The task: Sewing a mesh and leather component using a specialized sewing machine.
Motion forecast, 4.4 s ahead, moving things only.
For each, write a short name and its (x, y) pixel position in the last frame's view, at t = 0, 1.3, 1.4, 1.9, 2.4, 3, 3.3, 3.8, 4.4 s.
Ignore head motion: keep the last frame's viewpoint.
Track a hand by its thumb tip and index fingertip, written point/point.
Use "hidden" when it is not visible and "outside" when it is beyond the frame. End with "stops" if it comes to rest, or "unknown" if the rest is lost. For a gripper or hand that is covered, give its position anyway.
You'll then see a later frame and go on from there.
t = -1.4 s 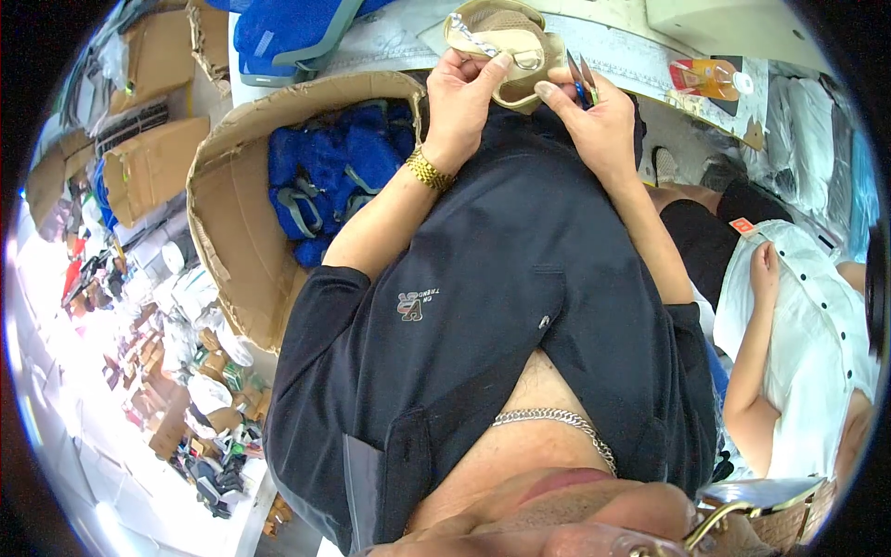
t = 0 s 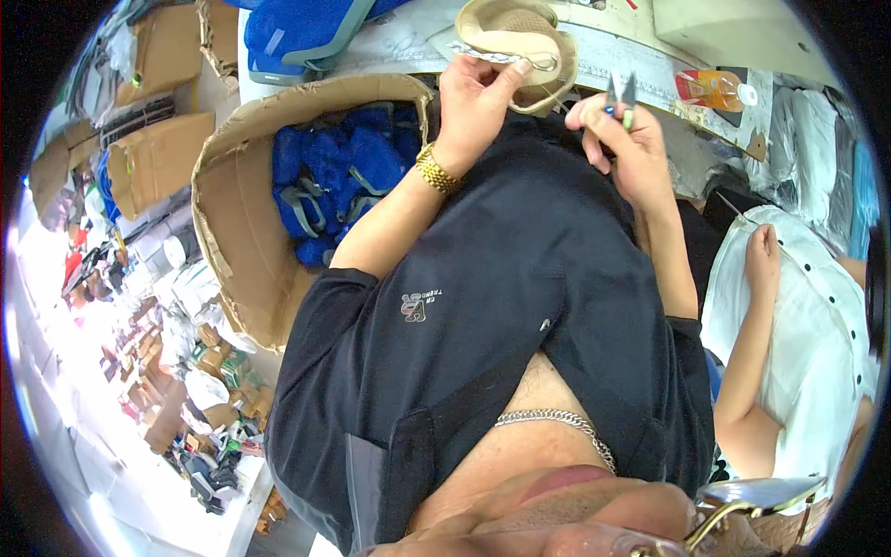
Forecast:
beige mesh and leather component: (515, 50) (525, 58) (526, 60) (534, 58) (514, 55) (522, 58) (537, 63) (525, 66) (548, 144)
thread snips with green and blue handles: (620, 102) (578, 108) (578, 108) hidden hidden (577, 109) (583, 112) (553, 135) (650, 96)
left hand: (524, 71)/(518, 53) (531, 68)/(537, 63) (530, 67)/(535, 64) (530, 60)/(536, 54) (536, 73)/(539, 66) (546, 82)/(555, 74) (548, 79)/(551, 68) (525, 47)/(532, 41) (551, 108)/(558, 95)
right hand: (562, 76)/(566, 72) (609, 113)/(601, 108) (593, 117)/(591, 111) (566, 106)/(576, 93) (562, 109)/(576, 96) (617, 101)/(597, 106) (635, 99)/(627, 97) (567, 98)/(580, 90) (574, 139)/(577, 127)

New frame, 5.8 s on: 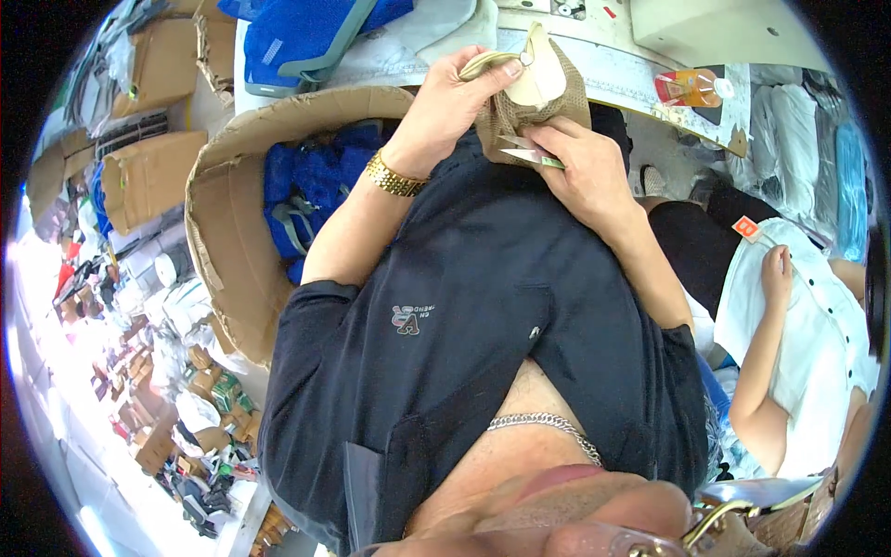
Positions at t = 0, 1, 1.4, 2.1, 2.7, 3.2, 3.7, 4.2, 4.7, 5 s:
beige mesh and leather component: (536, 95) (532, 79) (552, 82) (536, 76) (546, 88) (548, 86) (550, 90) (562, 91) stops
thread snips with green and blue handles: (533, 153) (573, 109) (601, 109) (589, 107) (613, 83) (607, 86) (603, 84) (612, 90) stops
left hand: (521, 79)/(511, 68) (513, 69)/(514, 67) (530, 61)/(529, 62) (513, 64)/(507, 64) (523, 66)/(524, 67) (549, 105)/(547, 78) (550, 99)/(553, 87) (564, 106)/(562, 97) (553, 101)/(554, 103) (555, 98)/(554, 100)
right hand: (571, 93)/(568, 45) (534, 153)/(524, 129) (575, 117)/(583, 104) (538, 110)/(550, 102) (586, 111)/(591, 117) (566, 109)/(573, 81) (584, 98)/(571, 88) (588, 97)/(574, 93) (574, 91)/(563, 87) (577, 88)/(566, 84)

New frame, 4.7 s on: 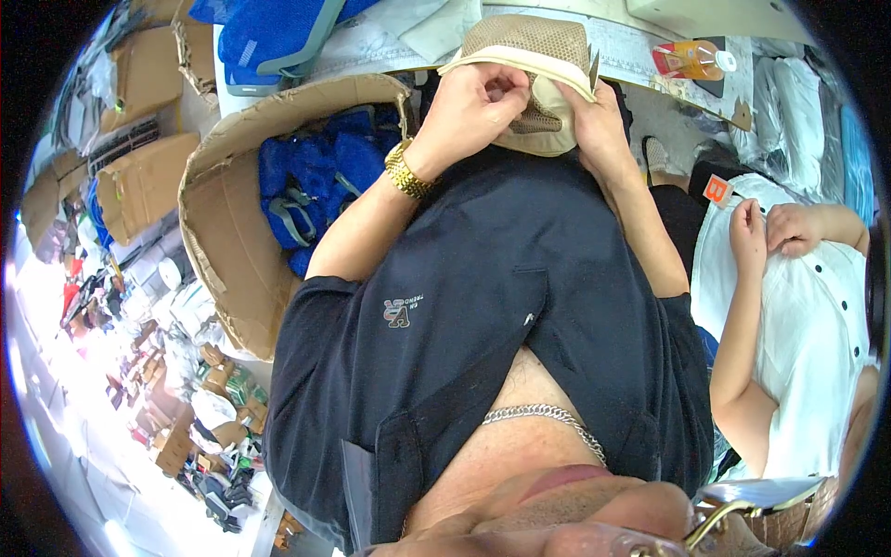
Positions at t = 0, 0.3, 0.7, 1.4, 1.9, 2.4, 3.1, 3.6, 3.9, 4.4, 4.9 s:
beige mesh and leather component: (533, 79) (538, 79) (530, 86) (485, 66) (463, 29) outside (562, 59) (517, 90) (499, 77) (533, 104) outside
thread snips with green and blue handles: (594, 72) (598, 72) (589, 69) (582, 75) (621, 9) (622, 12) stops
left hand: (529, 91)/(532, 91) (531, 87)/(532, 89) (520, 81)/(517, 78) (509, 63)/(506, 47) (465, 3)/outside outside outside (494, 62)/(482, 50) (496, 96)/(510, 90) (553, 31)/(552, 12) unknown
right hand: (553, 77)/(542, 72) (557, 73)/(545, 68) (550, 53)/(537, 45) (548, 47)/(535, 42) (519, 64)/(509, 50) (560, 30)/(537, 26) (556, 38)/(531, 28) (613, 66)/(582, 40) (609, 83)/(576, 59) (531, 145)/(493, 101) unknown

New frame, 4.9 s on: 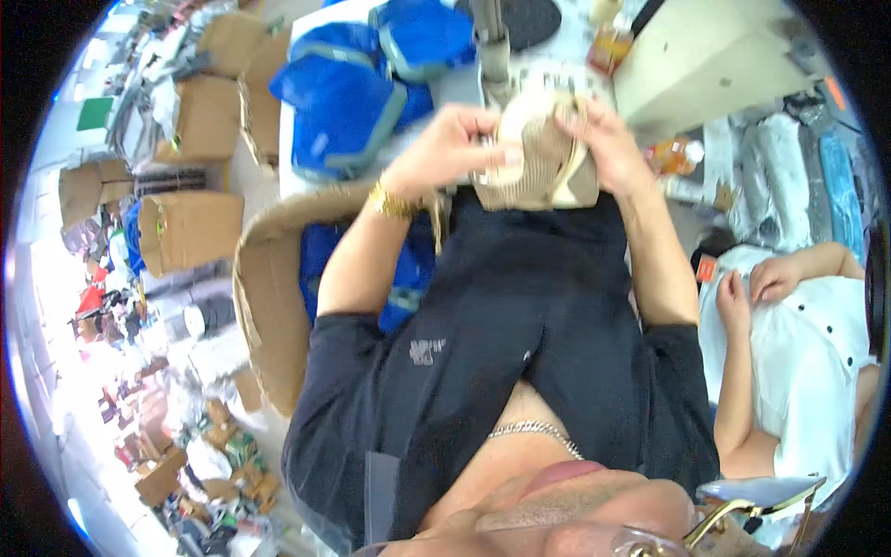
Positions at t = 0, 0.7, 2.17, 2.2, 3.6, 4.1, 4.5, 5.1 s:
beige mesh and leather component: (539, 150) outside outside outside outside outside outside outside

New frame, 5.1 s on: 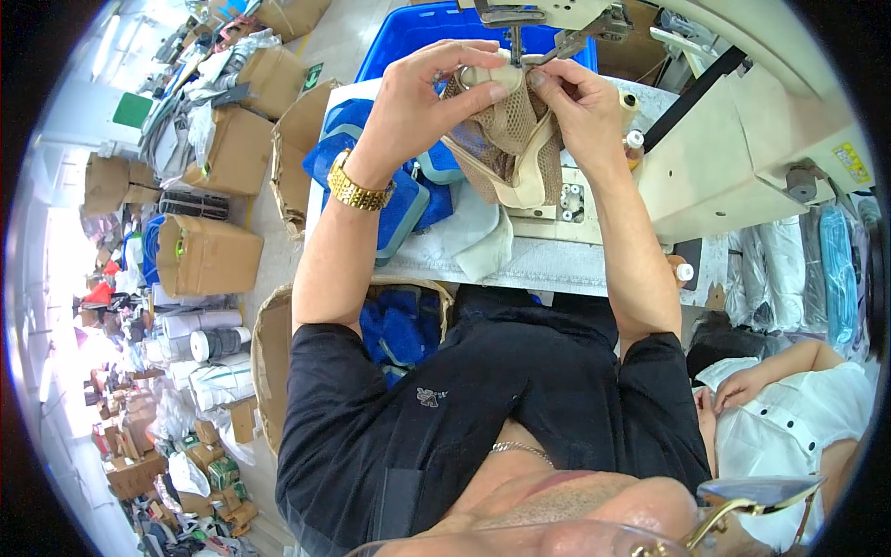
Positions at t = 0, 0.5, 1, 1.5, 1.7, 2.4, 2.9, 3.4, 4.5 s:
beige mesh and leather component: (504, 131) (494, 137) (453, 138) (464, 133) (480, 129) (528, 132) (509, 101) (519, 109) (515, 113)
left hand: (503, 100)/(506, 69) (502, 100)/(503, 69) (464, 93)/(467, 63) (475, 72)/(492, 57) (502, 78)/(517, 64) (524, 112)/(527, 92) (506, 57)/(512, 47) (453, 43)/(481, 44) (519, 87)/(522, 62)
right hand: (538, 83)/(536, 74) (535, 83)/(532, 75) (506, 74)/(502, 63) (526, 78)/(523, 66) (558, 88)/(562, 70) (523, 150)/(543, 141) (565, 92)/(572, 77) (587, 80)/(566, 66) (561, 82)/(542, 80)

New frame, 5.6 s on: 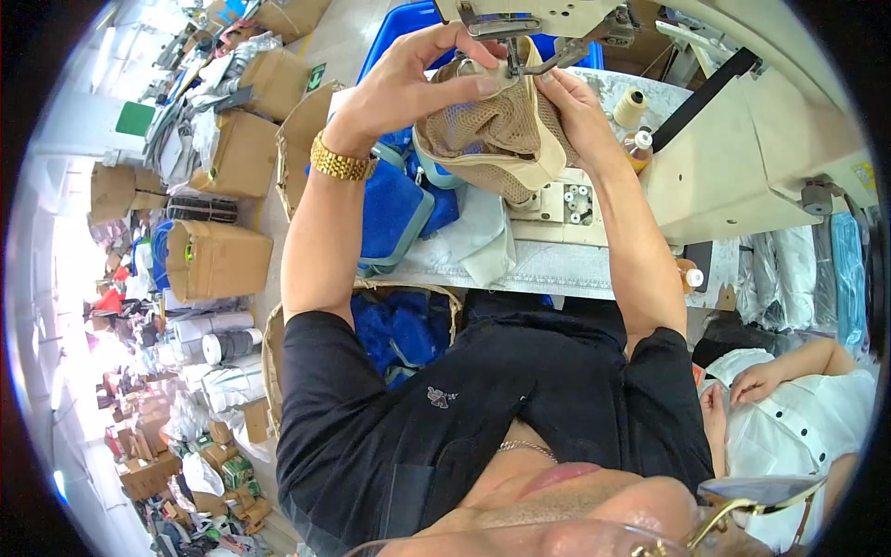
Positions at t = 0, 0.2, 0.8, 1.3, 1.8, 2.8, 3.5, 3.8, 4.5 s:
left hand: (489, 84)/(489, 61) (496, 87)/(494, 65) (485, 90)/(493, 73) (481, 95)/(477, 76) (486, 96)/(487, 77) (487, 102)/(482, 85) (487, 101)/(478, 84) (496, 101)/(489, 83) (476, 101)/(468, 85)
right hand: (543, 79)/(523, 78) (548, 82)/(526, 81) (548, 80)/(523, 77) (517, 75)/(508, 77) (524, 133)/(527, 89) (536, 120)/(527, 83) (537, 116)/(525, 80) (545, 113)/(537, 85) (517, 110)/(521, 94)

